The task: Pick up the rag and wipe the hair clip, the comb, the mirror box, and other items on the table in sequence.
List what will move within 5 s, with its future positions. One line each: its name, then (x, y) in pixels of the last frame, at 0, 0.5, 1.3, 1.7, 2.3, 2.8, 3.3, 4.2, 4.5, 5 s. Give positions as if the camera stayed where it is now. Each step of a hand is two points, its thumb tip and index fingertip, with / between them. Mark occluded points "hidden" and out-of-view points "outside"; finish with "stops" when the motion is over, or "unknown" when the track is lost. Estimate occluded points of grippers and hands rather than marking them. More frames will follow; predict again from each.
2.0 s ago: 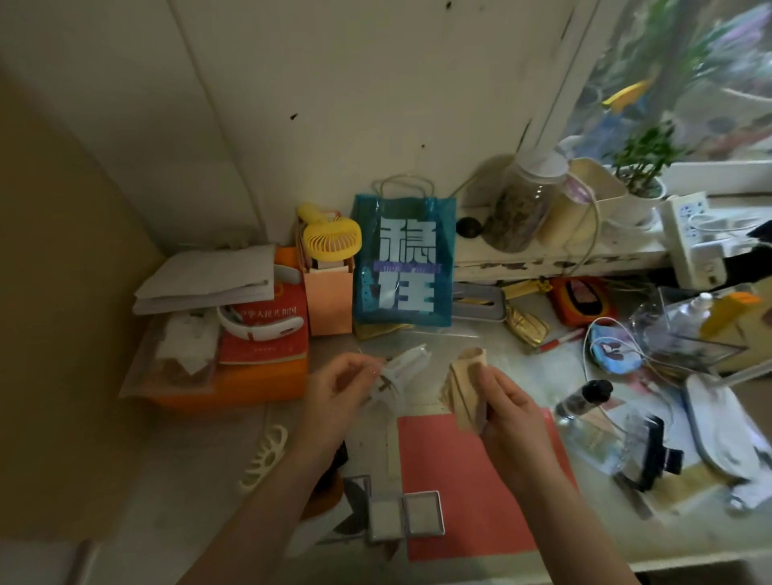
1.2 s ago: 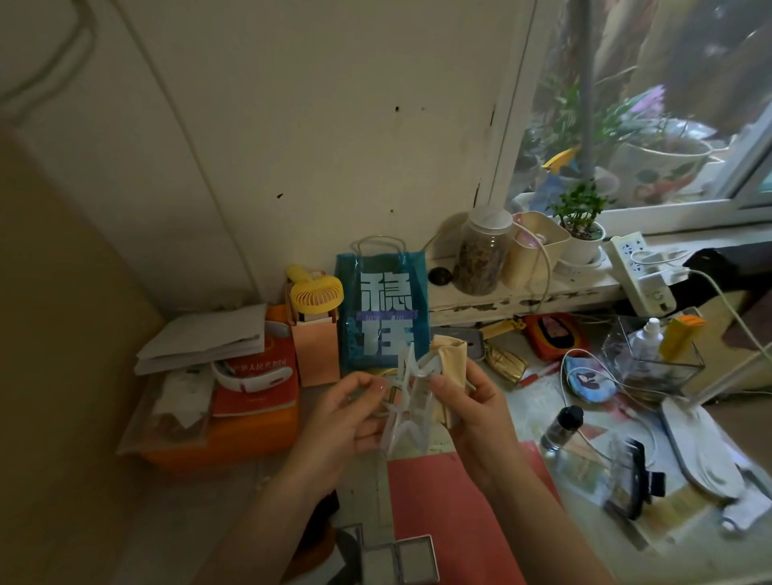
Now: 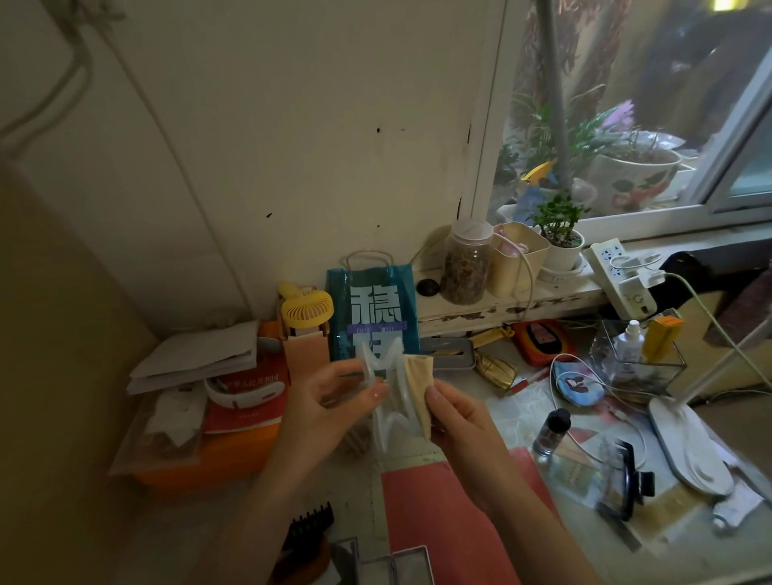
beige rag: (419, 388) (424, 387) (412, 429) (427, 417) (434, 411) (443, 407) (450, 410) (495, 451) (566, 477) (687, 462)
pale blue star-shaped hair clip: (388, 393) (383, 399) (380, 395) (393, 390) (394, 427) (393, 400) (406, 424) (465, 431) (538, 450) (599, 464)
left hand: (386, 392)/(381, 363) (381, 399)/(377, 364) (388, 399)/(374, 363) (405, 417)/(383, 370) (396, 389)/(394, 375) (375, 383)/(371, 382) (406, 423)/(400, 396) (458, 438)/(452, 403) (535, 465)/(518, 424) (603, 480)/(587, 454)
right hand: (426, 388)/(397, 385) (431, 384)/(409, 363) (411, 437)/(389, 426) (421, 421)/(401, 405) (435, 418)/(414, 413) (450, 402)/(420, 407) (439, 412)/(428, 408) (503, 443)/(478, 446) (570, 471)/(541, 476) (695, 458)/(670, 460)

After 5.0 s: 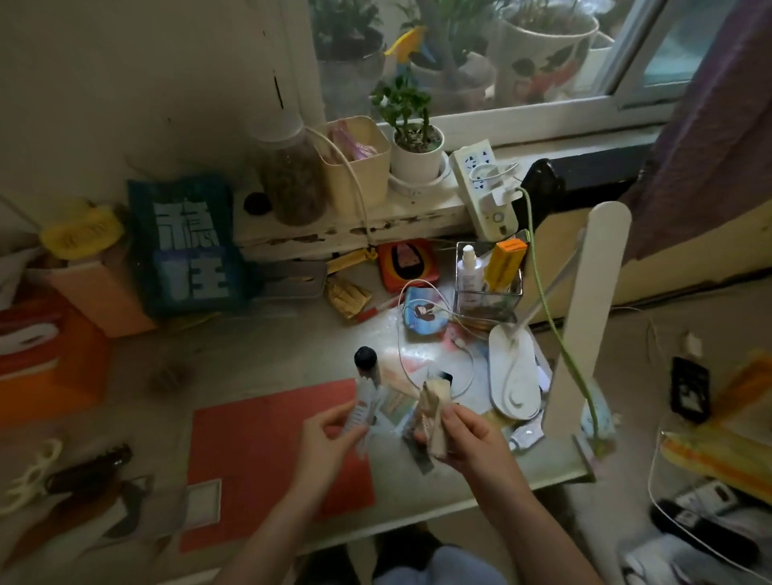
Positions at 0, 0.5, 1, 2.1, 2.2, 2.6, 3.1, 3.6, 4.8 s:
beige rag: (434, 413) (456, 410) (441, 407) (184, 452) (170, 462) (155, 473) (168, 453) (167, 384) (104, 359)
pale blue star-shaped hair clip: (364, 410) (387, 417) (378, 432) (378, 420) stops
pink pronged star hair clip: (166, 374) (166, 374) (166, 374) (166, 374) (166, 374) (169, 373) (170, 385) (106, 357) outside
left hand: (368, 425)/(361, 399) (373, 421)/(371, 410) (369, 439)/(369, 428) (164, 391)/(152, 378) (163, 387)/(154, 375) (162, 370)/(157, 346) (153, 374)/(153, 367) (77, 345)/(66, 331) outside
right hand: (440, 410)/(421, 410) (459, 402)/(442, 405) (446, 399)/(429, 405) (162, 453)/(197, 442) (144, 464)/(184, 457) (137, 465)/(162, 468) (168, 452)/(162, 449) (157, 381)/(181, 363) (97, 360)/(95, 347)

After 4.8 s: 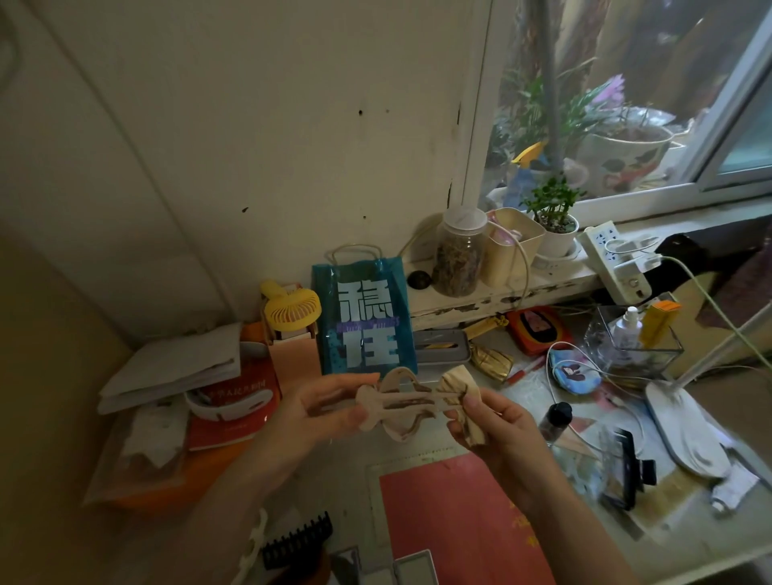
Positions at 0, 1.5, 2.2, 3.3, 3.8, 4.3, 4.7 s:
beige rag: (463, 402) (420, 415) (480, 390) (474, 411) (463, 409) (445, 434) (467, 428)
pink pronged star hair clip: (403, 402) (397, 379) (414, 397) (420, 420) (426, 446) (418, 467) (421, 470)
left hand: (379, 408)/(385, 373) (386, 409)/(377, 386) (387, 427)/(388, 397) (393, 433)/(404, 403) (390, 440)/(410, 412) (389, 449)/(412, 430) (384, 455)/(404, 436)
right hand: (462, 403)/(445, 393) (421, 419)/(421, 374) (477, 393)/(488, 356) (467, 395)/(463, 387) (458, 392)/(442, 361) (439, 425)/(409, 408) (462, 421)/(445, 405)

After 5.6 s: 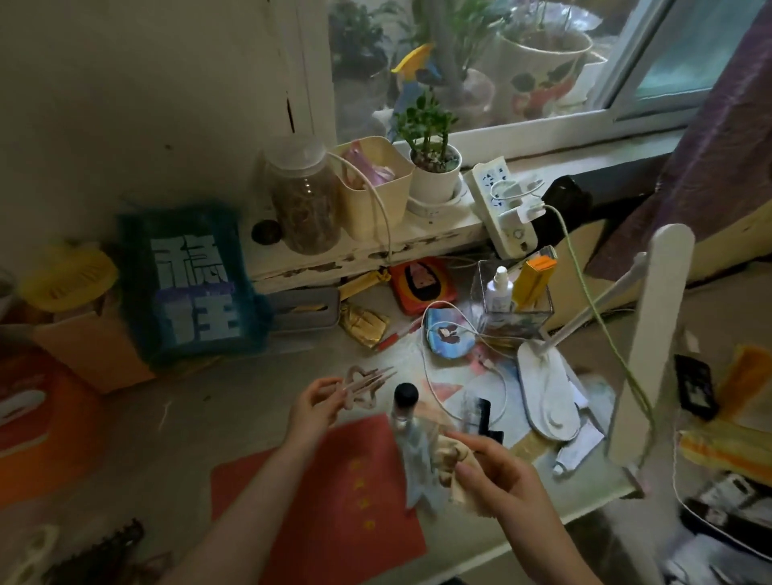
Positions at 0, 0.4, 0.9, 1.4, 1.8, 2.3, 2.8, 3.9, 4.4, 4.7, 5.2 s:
beige rag: (460, 472) (468, 422) (447, 416) (341, 484) (208, 573) outside outside outside outside outside outside
pink pronged star hair clip: (364, 385) (384, 384) (366, 392) (373, 391) stops
black claw hair clip: (99, 555) (99, 555) (99, 555) (99, 555) (99, 555) (98, 556) (95, 515) outside outside outside outside
left hand: (346, 389)/(346, 383) (371, 396)/(368, 386) (361, 413)/(342, 396) (255, 499)/(222, 477) (119, 567)/(83, 532) (99, 583)/(108, 532) (90, 558)/(95, 499) outside outside outside outside
right hand: (456, 471)/(440, 441) (466, 420)/(448, 403) (445, 413)/(428, 392) (336, 483)/(321, 468) (205, 574)/(197, 548) outside outside/(114, 581) outside outside outside outside

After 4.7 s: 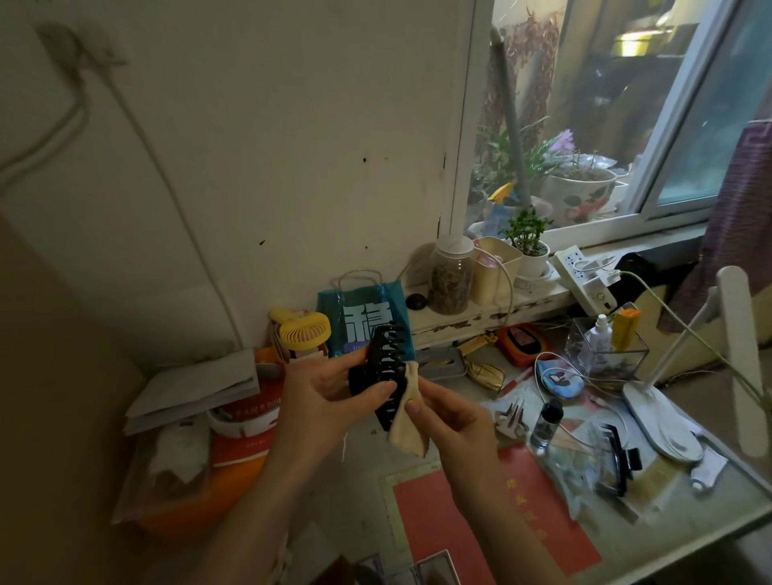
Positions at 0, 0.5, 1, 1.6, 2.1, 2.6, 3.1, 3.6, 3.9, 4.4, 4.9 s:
beige rag: (409, 414) (419, 416) (429, 415) (451, 376) (424, 376) (430, 373) (433, 386) (425, 397) (425, 401) (472, 433) (573, 455)
black claw hair clip: (384, 374) (391, 380) (390, 396) (387, 360) (391, 365) (403, 360) (397, 364) (396, 364) (394, 376) (415, 413) (498, 448)
left hand: (388, 390)/(385, 348) (391, 395)/(389, 347) (388, 386)/(374, 313) (365, 351)/(361, 337) (379, 381)/(377, 336) (389, 379)/(393, 347) (383, 382)/(379, 357) (392, 398)/(384, 361) (388, 412)/(381, 369) (404, 438)/(401, 403) (492, 467)/(486, 444)
right hand: (410, 408)/(406, 378) (416, 403)/(402, 383) (415, 420)/(403, 395) (460, 375)/(441, 362) (437, 361)/(403, 357) (428, 359)/(409, 350) (438, 381)/(424, 371) (428, 386)/(426, 370) (426, 387)/(424, 378) (473, 428)/(466, 417) (565, 445)/(565, 438)

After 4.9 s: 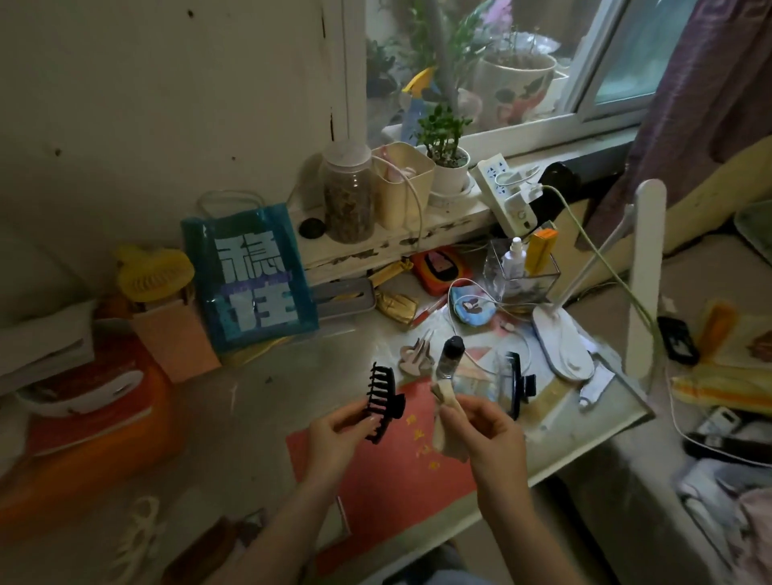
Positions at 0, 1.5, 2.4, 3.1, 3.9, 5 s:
beige rag: (448, 419) (443, 399) (232, 552) (204, 517) (138, 459) (125, 467)
black claw hair clip: (382, 402) (420, 413) stops
cream claw hair clip: (135, 538) (135, 538) (132, 529) (103, 491) (73, 459) (57, 508)
left hand: (373, 424)/(369, 399) (370, 444)/(338, 428) (154, 536)/(127, 513) (124, 494)/(107, 469) (94, 480)/(59, 406) (59, 459)/(86, 416)
right hand: (441, 408)/(441, 400) (436, 395)/(431, 392) (227, 544)/(224, 541) (199, 506)/(195, 503) (147, 453)/(140, 426) (107, 454)/(106, 440)

